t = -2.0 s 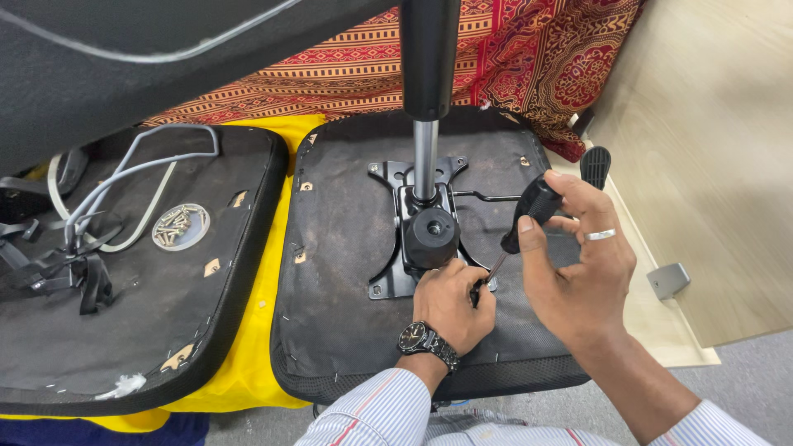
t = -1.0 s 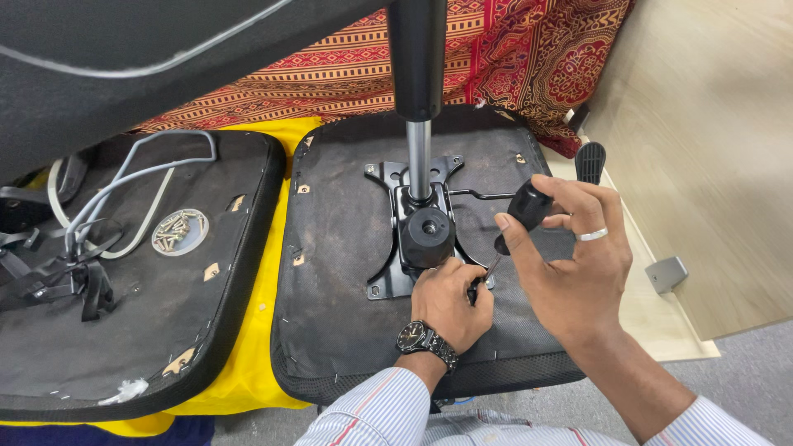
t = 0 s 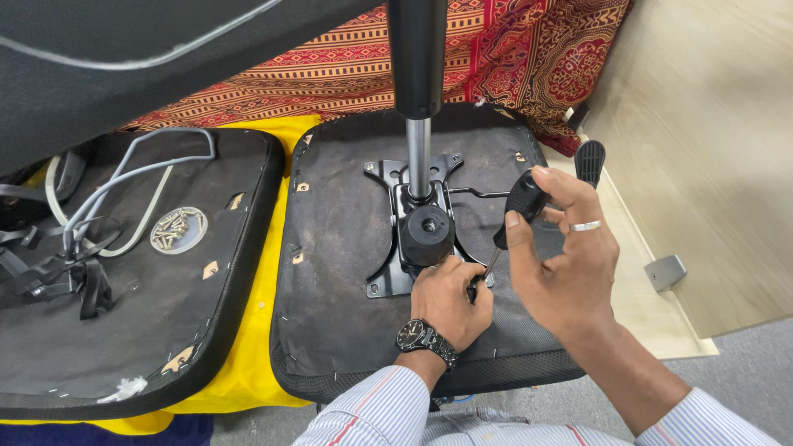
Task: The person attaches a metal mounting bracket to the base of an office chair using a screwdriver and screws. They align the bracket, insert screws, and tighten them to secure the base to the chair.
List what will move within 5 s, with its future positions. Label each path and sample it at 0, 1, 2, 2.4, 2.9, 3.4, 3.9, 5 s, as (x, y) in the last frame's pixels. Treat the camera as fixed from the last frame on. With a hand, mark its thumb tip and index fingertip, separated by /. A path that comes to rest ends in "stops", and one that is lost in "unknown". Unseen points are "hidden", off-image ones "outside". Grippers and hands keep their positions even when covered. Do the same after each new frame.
black-handled screwdriver: (513, 221) (514, 219) (505, 223) (505, 219) (501, 218) (495, 221) (495, 221) (512, 223)
right hand: (511, 215)/(541, 175) (509, 206)/(537, 175) (489, 207)/(526, 180) (496, 205)/(525, 176) (485, 206)/(521, 174) (478, 212)/(514, 177) (477, 214)/(515, 177) (504, 204)/(546, 170)

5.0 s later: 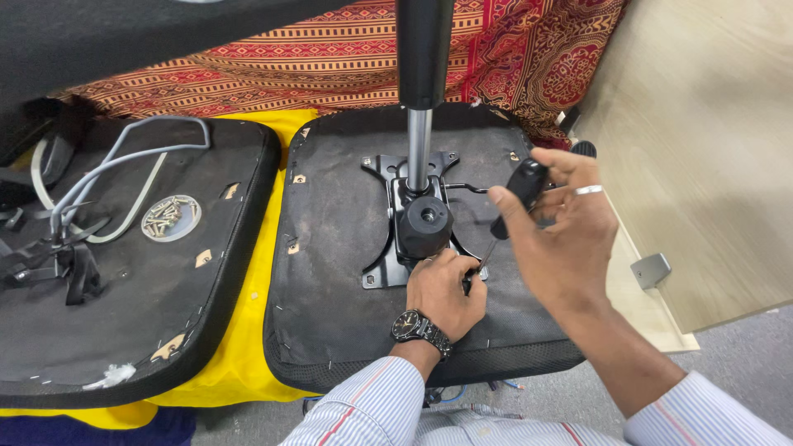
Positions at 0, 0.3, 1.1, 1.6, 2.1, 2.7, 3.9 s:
black-handled screwdriver: (511, 213) (608, 223) (545, 256) (541, 256) (489, 234) (333, 246) (400, 339)
black chair seat with bracket and gas lift: (424, 243) (424, 243) (424, 243) (424, 243) (424, 243) (456, 236) (474, 239)
left hand: (477, 277)/(477, 267) (471, 274)/(470, 264) (474, 284)/(474, 281) (477, 298)/(476, 285) (452, 245)/(483, 290) (353, 278)/(351, 299) (401, 375)/(373, 378)
right hand: (503, 194)/(545, 162) (639, 163)/(661, 147) (523, 265)/(540, 237) (522, 269)/(541, 234) (470, 210)/(503, 166) (424, 104)/(443, 104) (432, 95)/(458, 102)

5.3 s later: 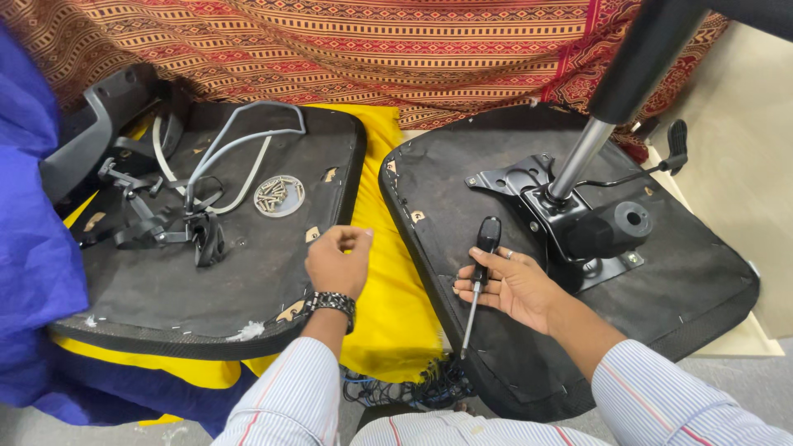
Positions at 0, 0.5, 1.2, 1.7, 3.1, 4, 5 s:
black-handled screwdriver: (481, 270) (476, 263) (477, 260) (477, 261) (478, 260) (526, 280) (522, 277)
small metal screw: hidden hidden hidden hidden (444, 177) (470, 276) (460, 278)
left hand: (367, 232)/(360, 238) (276, 215)/(268, 204) (284, 200)/(285, 193) (292, 202)/(288, 196) (442, 193)/(441, 162) (474, 281)/(471, 272) (461, 282)/(463, 272)
right hand: (477, 250)/(477, 258) (472, 244)/(468, 254) (474, 242)/(471, 249) (474, 239)/(471, 247) (476, 240)/(470, 247) (517, 257)/(519, 268) (510, 257)/(512, 267)

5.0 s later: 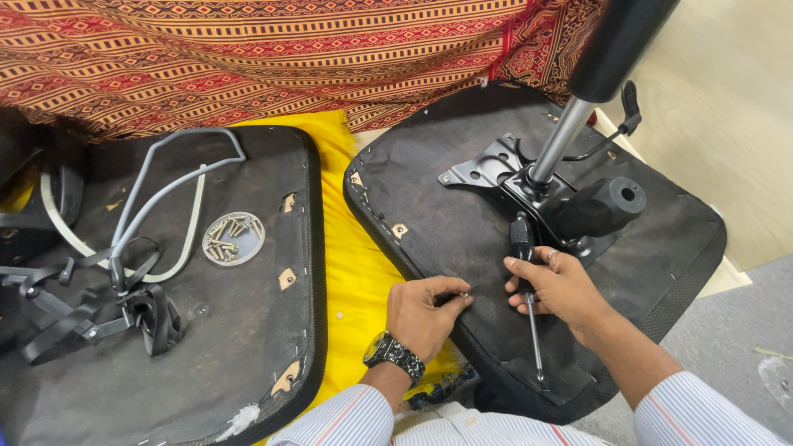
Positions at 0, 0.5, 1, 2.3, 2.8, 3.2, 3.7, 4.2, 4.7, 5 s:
black-handled screwdriver: (525, 279) (526, 276) (522, 274) (503, 223) (485, 230) (472, 232) (478, 230) stops
left hand: (467, 300)/(466, 287) (466, 297)/(462, 285) (462, 297)/(459, 284) (462, 301)/(431, 244) (460, 302)/(431, 247) (460, 302)/(435, 249) (457, 303)/(448, 254) stops
right hand: (510, 260)/(511, 269) (509, 259)/(512, 268) (507, 258)/(509, 269) (488, 232)/(504, 210) (469, 246)/(514, 163) (461, 234)/(485, 174) (461, 225)/(496, 170) (459, 231)/(495, 175) (468, 224)/(501, 171) (469, 222)/(503, 171)

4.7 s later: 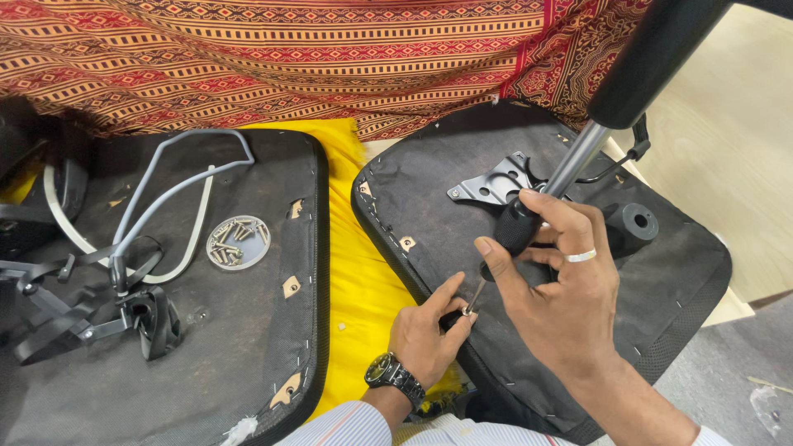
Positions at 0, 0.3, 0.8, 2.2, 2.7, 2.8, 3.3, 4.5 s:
left hand: (472, 318)/(460, 273) (472, 318)/(459, 273) (471, 317)/(458, 274) (470, 319)/(460, 276) (470, 322)/(461, 279) (470, 323)/(461, 279) (473, 319)/(464, 289) (471, 317)/(462, 289)
right hand: (489, 244)/(527, 193) (491, 242)/(530, 194) (493, 247)/(534, 199) (510, 239)/(542, 194) (505, 245)/(533, 197) (496, 239)/(527, 191) (495, 251)/(528, 205) (515, 250)/(544, 200)

